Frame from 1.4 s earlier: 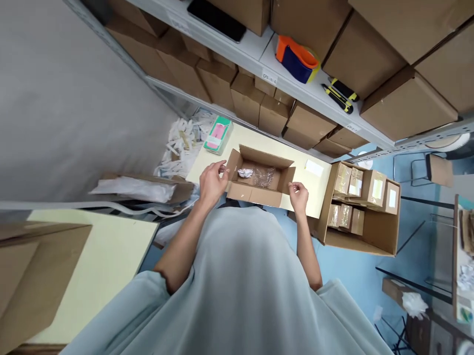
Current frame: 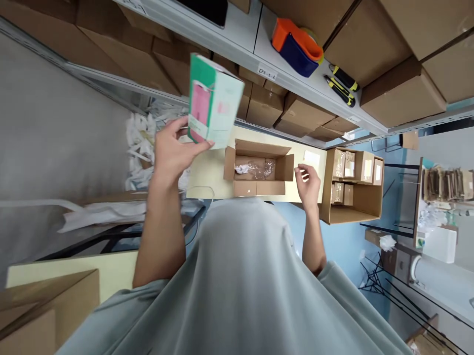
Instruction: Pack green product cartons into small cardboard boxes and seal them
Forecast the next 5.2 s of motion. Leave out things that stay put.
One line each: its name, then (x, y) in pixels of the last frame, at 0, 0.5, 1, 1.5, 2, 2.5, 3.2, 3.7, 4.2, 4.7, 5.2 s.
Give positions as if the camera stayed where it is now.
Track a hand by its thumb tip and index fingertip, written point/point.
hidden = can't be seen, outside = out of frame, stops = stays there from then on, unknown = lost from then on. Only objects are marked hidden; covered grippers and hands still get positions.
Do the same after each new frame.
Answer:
small cardboard box: (258, 169) (258, 169) (258, 169) (260, 169) (257, 189) (150, 297) outside stops
green product carton: (213, 103) (262, 166) (260, 167) (263, 165) (258, 190) (143, 308) outside stops
left hand: (211, 144)/(195, 119) (242, 174)/(252, 158) (250, 166)/(255, 161) (227, 167)/(225, 166) (221, 196)/(222, 196) outside outside outside outside outside outside
right hand: (298, 167)/(296, 167) (277, 174)/(273, 159) (266, 157)/(269, 168) (286, 172)/(286, 176) (287, 186)/(288, 189) (188, 263)/(198, 256) outside/(72, 336) outside outside outside outside

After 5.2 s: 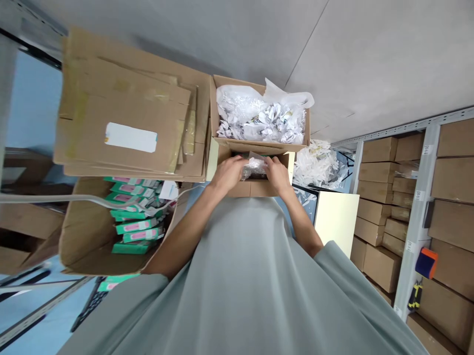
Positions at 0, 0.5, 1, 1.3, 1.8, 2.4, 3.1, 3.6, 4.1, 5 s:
small cardboard box: (252, 173) (252, 173) (252, 173) (254, 171) (277, 198) (324, 242) (344, 250) (338, 247) (346, 247) (342, 244)
green product carton: (255, 165) (255, 165) (255, 165) (256, 168) (273, 198) (323, 242) (345, 251) hidden hidden hidden
crumpled clear plastic wrap: (254, 166) (255, 163) (259, 163) (259, 166) (282, 200) (345, 257) (375, 275) (390, 272) (390, 272) hidden
left hand: (239, 170)/(252, 165) (244, 164)/(251, 161) (230, 169)/(224, 155) (222, 168)/(219, 168) (252, 188)/(250, 187) (323, 228)/(320, 227) (351, 239)/(347, 237) (329, 244)/(336, 240) (347, 238)/(363, 228) (341, 230)/(342, 228)
right hand: (266, 167)/(262, 163) (270, 165)/(265, 163) (282, 171)/(284, 165) (286, 173)/(284, 175) (306, 214)/(303, 218) (334, 266)/(331, 268) (342, 268)/(342, 267) (324, 265)/(332, 259) (344, 265)/(352, 270) (344, 264)/(342, 260)

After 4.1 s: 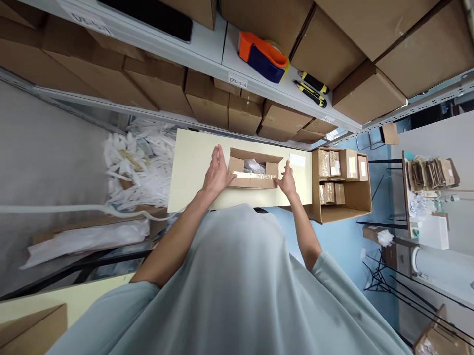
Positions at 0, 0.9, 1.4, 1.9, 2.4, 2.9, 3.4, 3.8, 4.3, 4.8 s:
small cardboard box: (254, 170) (251, 173) (250, 176) (252, 177) (251, 177) (251, 178) (249, 178) (241, 176) (249, 176) (256, 173)
strip of yellowish tape: (253, 177) (253, 177) (253, 177) (253, 177) (253, 177) (263, 179) (263, 177) (265, 175) (318, 165) (291, 164)
left hand: (238, 174)/(222, 146) (230, 178)/(227, 176) (232, 184)/(235, 184) (228, 179)/(227, 172) (229, 175)/(227, 172) (230, 175)/(227, 172) (230, 176)/(227, 173) (221, 175)/(217, 173) (230, 174)/(228, 170) (257, 162)/(262, 169)
right hand: (275, 177)/(284, 162) (275, 176)/(272, 175) (260, 179)/(257, 180) (235, 181)/(234, 185) (232, 180)/(235, 187) (228, 180)/(238, 190) (232, 181)/(239, 190) (259, 179)/(261, 186) (332, 164)/(337, 176) (292, 173)/(288, 172)

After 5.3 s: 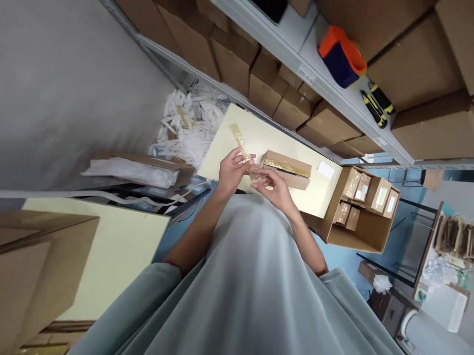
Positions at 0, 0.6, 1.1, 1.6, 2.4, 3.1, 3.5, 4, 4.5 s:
strip of yellowish tape: (241, 144) (119, 78) hidden hidden hidden hidden hidden hidden hidden
orange and blue tape dispenser: (342, 56) (342, 56) (342, 56) (342, 56) (338, 60) (282, 156) (267, 168) (273, 175) (274, 178)
left hand: (255, 160)/(247, 148) (197, 100)/(184, 89) (262, 168)/(267, 163) (260, 161)/(262, 160) (318, 100)/(323, 96) (271, 177)/(270, 174) (248, 161)/(251, 143) (264, 174)/(266, 173) (264, 168)/(264, 174)
right hand: (249, 184)/(253, 171) (254, 171)/(257, 168) (299, 180)/(301, 177) (293, 177)/(294, 174) (333, 82)/(338, 69) (275, 168)/(274, 160) (258, 184)/(263, 175) (263, 196)/(271, 182) (267, 198)/(273, 188)

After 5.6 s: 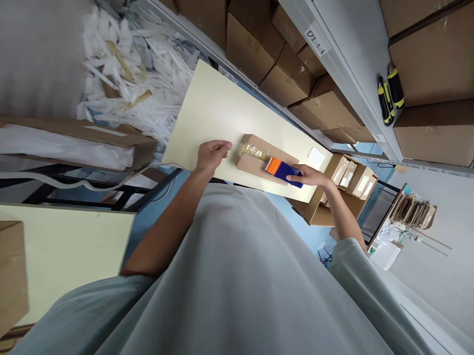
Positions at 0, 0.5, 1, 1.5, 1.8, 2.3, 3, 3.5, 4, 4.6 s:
orange and blue tape dispenser: (284, 171) (286, 173) (306, 183) (317, 185) (307, 181) (314, 176) (382, 27) (371, 67) stops
left hand: (233, 146)/(232, 146) (245, 149)/(242, 148) (245, 152)/(240, 151) (243, 151)/(236, 149) (241, 152)/(239, 148) (250, 149)/(248, 141) (344, 109)/(355, 97) (242, 147)/(234, 132) (255, 156)/(246, 148) (244, 154)/(246, 145)
right hand: (284, 180)/(289, 178) (284, 182)/(289, 180) (300, 192)/(304, 192) (307, 190)/(312, 191) (301, 185)/(302, 186) (305, 177)/(305, 176) (362, 55)/(366, 40) (293, 154)/(310, 143) (281, 168)/(290, 161) (294, 171)/(294, 165)

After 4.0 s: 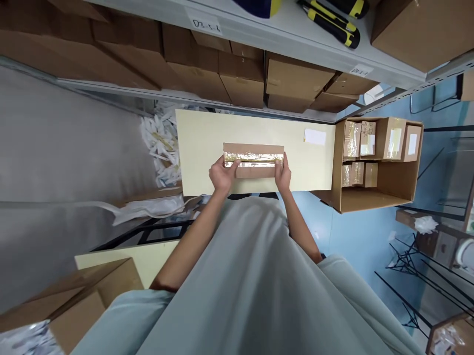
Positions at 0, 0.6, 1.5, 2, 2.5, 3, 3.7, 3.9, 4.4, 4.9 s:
small cardboard box: (253, 161) (252, 157) (232, 160) stops
orange and blue tape dispenser: (258, 7) (258, 7) (258, 7) outside outside (258, 164) (258, 189) (256, 205) (262, 204) (272, 197)
left hand: (239, 160)/(232, 157) (224, 162)/(225, 154) (214, 149)/(215, 139) (181, 66)/(196, 63) (232, 145)/(238, 138) (263, 180)/(259, 177) (239, 214)/(223, 194) (243, 218)/(244, 207) (244, 218)/(251, 212) (260, 200)/(262, 200)
right hand: (271, 161)/(281, 151) (282, 158)/(283, 152) (261, 155)/(277, 141) outside outside (258, 176)/(263, 170) (261, 207)/(259, 190) (266, 209)/(264, 197) (276, 210)/(277, 200) (281, 205)/(285, 198)

